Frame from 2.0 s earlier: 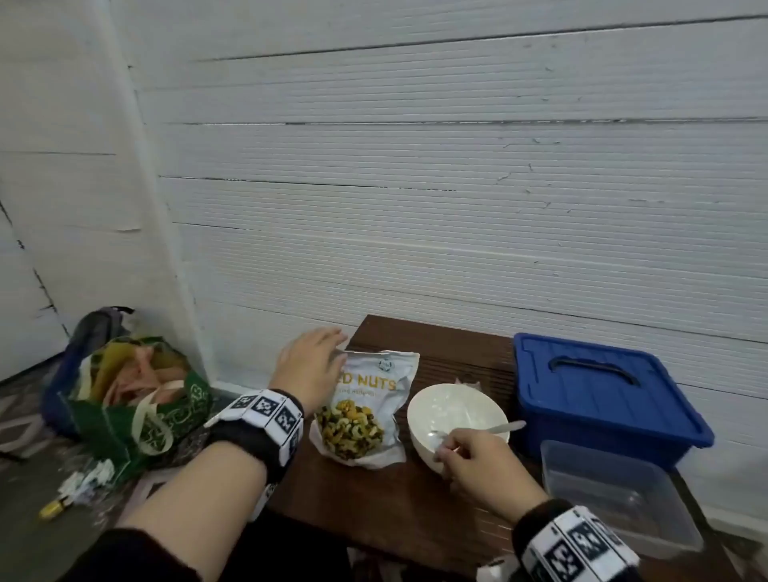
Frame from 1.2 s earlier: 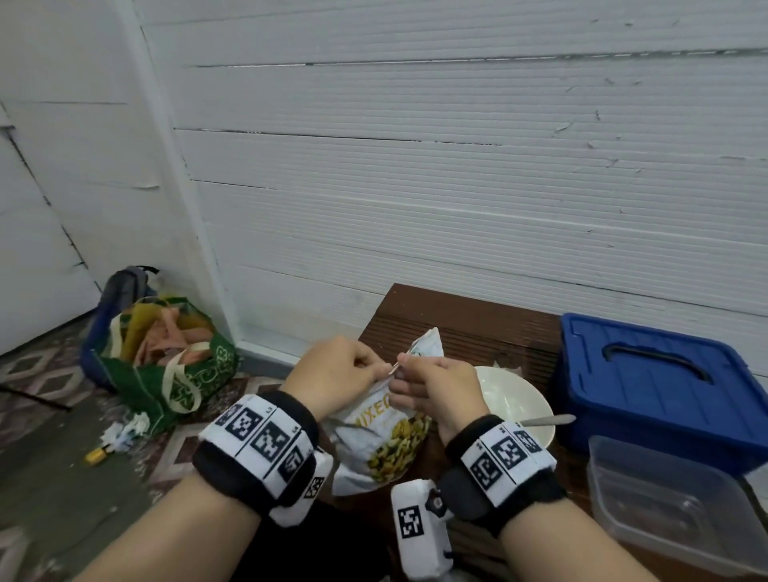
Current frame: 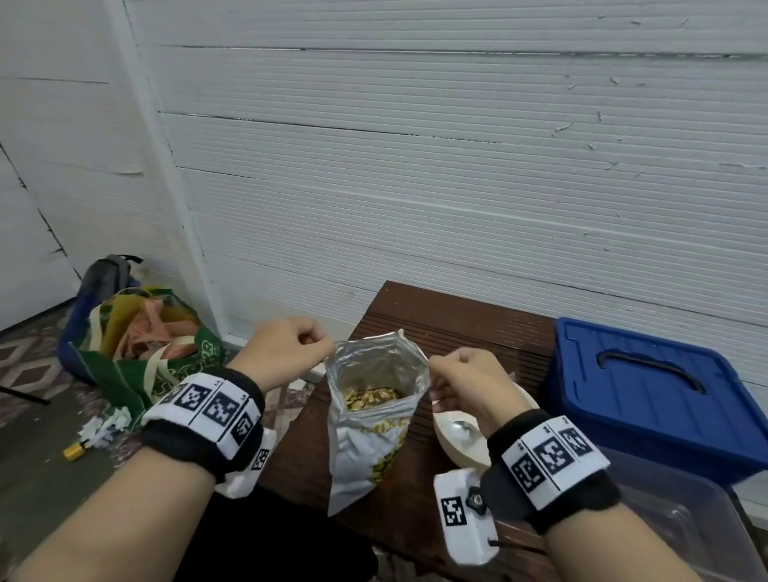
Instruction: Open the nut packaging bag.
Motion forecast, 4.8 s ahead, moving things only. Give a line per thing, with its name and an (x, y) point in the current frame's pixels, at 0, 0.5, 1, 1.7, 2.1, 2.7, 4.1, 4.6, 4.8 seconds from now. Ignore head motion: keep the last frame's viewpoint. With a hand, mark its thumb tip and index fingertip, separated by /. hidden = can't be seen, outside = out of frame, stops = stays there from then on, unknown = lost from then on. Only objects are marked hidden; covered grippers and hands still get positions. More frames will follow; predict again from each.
silver mixed nuts bag: (373, 418) (375, 419) (371, 396) (379, 414) (373, 407) (380, 416) (364, 403) stops
left hand: (329, 345)/(321, 358) (376, 346)/(369, 337) (361, 327)/(335, 341) (356, 338)/(345, 336) (376, 330)/(353, 316) (363, 339)/(358, 340) (336, 355)/(330, 345) (334, 367)/(329, 351) (336, 351)/(335, 347)
right hand: (427, 372)/(439, 379) (395, 345)/(401, 339) (423, 362)/(434, 345) (391, 337)/(397, 313) (389, 334)/(390, 323) (402, 353)/(413, 338) (402, 348)/(407, 344) (418, 377)/(419, 357) (413, 367)/(418, 358)

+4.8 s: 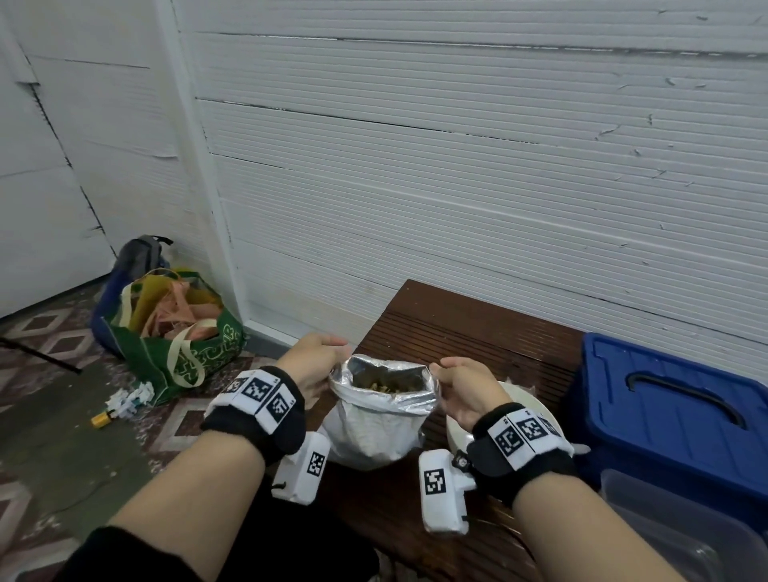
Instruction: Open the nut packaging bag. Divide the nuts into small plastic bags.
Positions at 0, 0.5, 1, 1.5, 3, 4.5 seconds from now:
silver mixed nuts bag: (379, 412) (366, 416) (362, 414) (370, 413) (402, 417) (403, 422)
white bowl: (522, 418) (522, 418) (522, 418) (522, 418) (503, 435) (493, 474)
metal spoon: (576, 449) (576, 449) (576, 449) (576, 449) (576, 449) (515, 436)
left hand: (352, 351)/(351, 347) (357, 391)/(357, 375) (360, 375)/(361, 374) (345, 402)/(357, 357) (385, 358)/(381, 351) (374, 357)/(377, 356)
right hand: (429, 374)/(435, 365) (395, 376)/(393, 374) (388, 368)/(393, 378) (416, 408)/(382, 368) (456, 462)/(466, 445) (543, 404)/(539, 413)

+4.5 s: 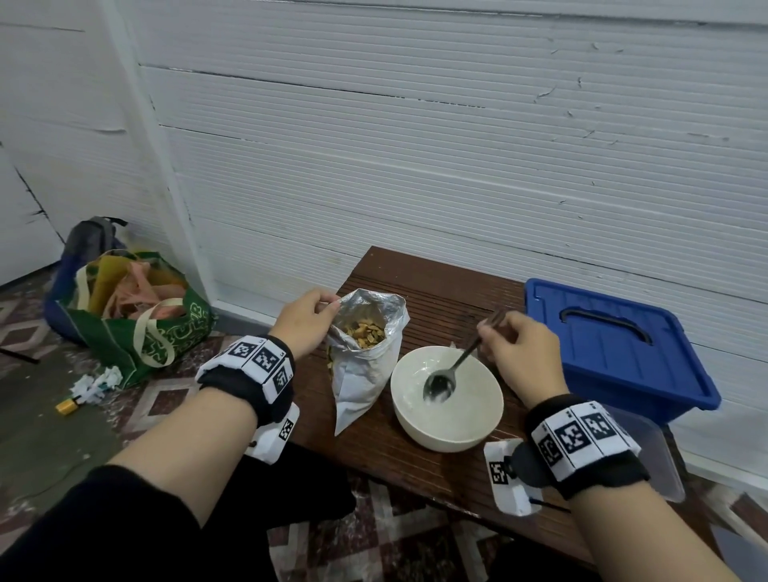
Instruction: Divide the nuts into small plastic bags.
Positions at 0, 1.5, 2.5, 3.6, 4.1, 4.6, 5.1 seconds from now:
metal spoon: (462, 358) (390, 311) stops
small clear plastic bag: hidden hidden hidden (452, 371) (457, 371) (466, 351) (473, 368)
clear plastic container: (642, 454) (642, 454) (586, 471) (615, 466) stops
left hand: (336, 301)/(339, 302) (390, 282)/(393, 274) (444, 398)/(442, 379) (451, 386)/(440, 351) (445, 370)/(433, 340) (452, 335)/(453, 341) (453, 336)/(452, 349)
right hand: (483, 327)/(480, 334) (480, 335)/(472, 330) (510, 458)/(515, 443) (469, 374)/(461, 366) (488, 365)/(477, 349) (471, 371)/(478, 348) (483, 379)/(489, 353)

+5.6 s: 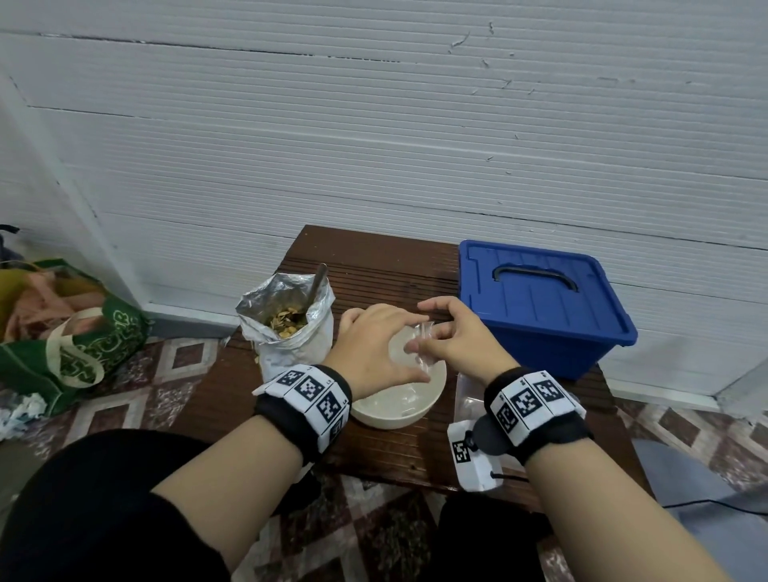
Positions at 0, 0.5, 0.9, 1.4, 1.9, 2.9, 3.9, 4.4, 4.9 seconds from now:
metal spoon: (313, 292) (313, 292) (309, 295) (303, 298) (322, 297) (345, 290) (334, 267) (320, 249) (336, 254)
small clear plastic bag: (415, 343) (401, 342) (364, 304) (260, 296) (270, 304) (264, 300) (275, 297) (274, 282) (261, 282)
left hand: (433, 377)/(428, 317) (425, 357)/(417, 332) (387, 323)/(380, 283) (282, 310)/(271, 287) (298, 319)/(285, 283) (292, 316)/(272, 292) (305, 318)/(288, 292) (301, 292)/(282, 288) (284, 286)/(271, 279)
right hand: (405, 351)/(416, 311) (417, 336)/(422, 317) (409, 281)/(397, 285) (307, 278)/(309, 283) (332, 270)/(327, 287) (365, 258)/(352, 275) (366, 227)/(350, 247) (343, 213)/(330, 226) (365, 211)/(348, 225)

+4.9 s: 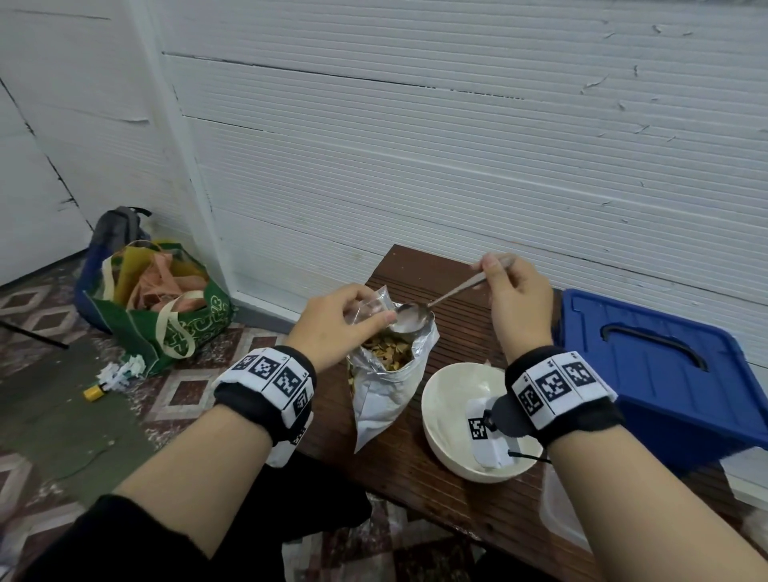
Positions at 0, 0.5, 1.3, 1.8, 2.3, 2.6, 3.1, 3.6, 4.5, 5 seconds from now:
metal spoon: (450, 294) (407, 314) (452, 306) (448, 295) (434, 293) (440, 276) (421, 311) (415, 314) (460, 289) (444, 294)
small clear plastic bag: (373, 310) (372, 311) (364, 311) (377, 318) (384, 323) (378, 308) (368, 308) (367, 309) (371, 311) (382, 319)
left hand: (395, 318)/(381, 307) (394, 318)/(381, 306) (387, 319)/(373, 309) (399, 332)/(383, 313) (412, 335)/(394, 315) (399, 321)/(382, 312) (390, 314)/(378, 308) (391, 315)/(380, 309) (392, 324)/(379, 315) (407, 339)/(390, 313)
right hand: (487, 257)/(470, 270) (415, 304)/(410, 324) (495, 270)/(475, 284) (493, 255)/(471, 271) (462, 259)/(445, 273) (477, 243)/(459, 253) (441, 272)/(429, 285) (424, 297)/(414, 319) (509, 250)/(485, 263) (481, 260)/(461, 275)

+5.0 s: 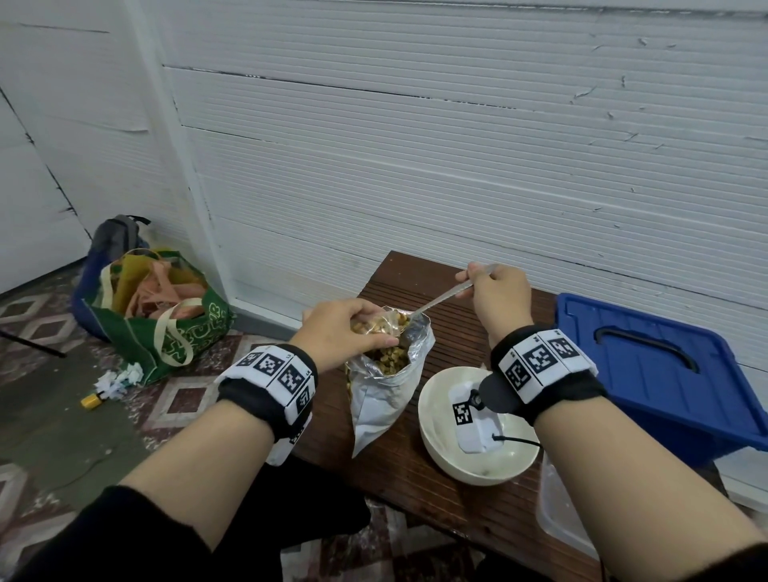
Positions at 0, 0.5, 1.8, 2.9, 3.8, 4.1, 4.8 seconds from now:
metal spoon: (439, 299) (437, 295) (420, 326) hidden (438, 307) stops
small clear plastic bag: (378, 324) (383, 323) (378, 296) (448, 307) (575, 450) (555, 465) (550, 462)
left hand: (403, 343)/(386, 318) (407, 341)/(392, 314) (393, 307)/(381, 298) (450, 326)/(442, 279) (504, 390)/(502, 383) (498, 404)/(498, 399) (492, 407)/(494, 403)
right hand: (475, 264)/(456, 279) (468, 260)/(450, 275) (435, 292)/(433, 310) (456, 270)/(451, 283) (589, 421)/(589, 441) (572, 441)/(572, 456) (597, 450)/(569, 436)

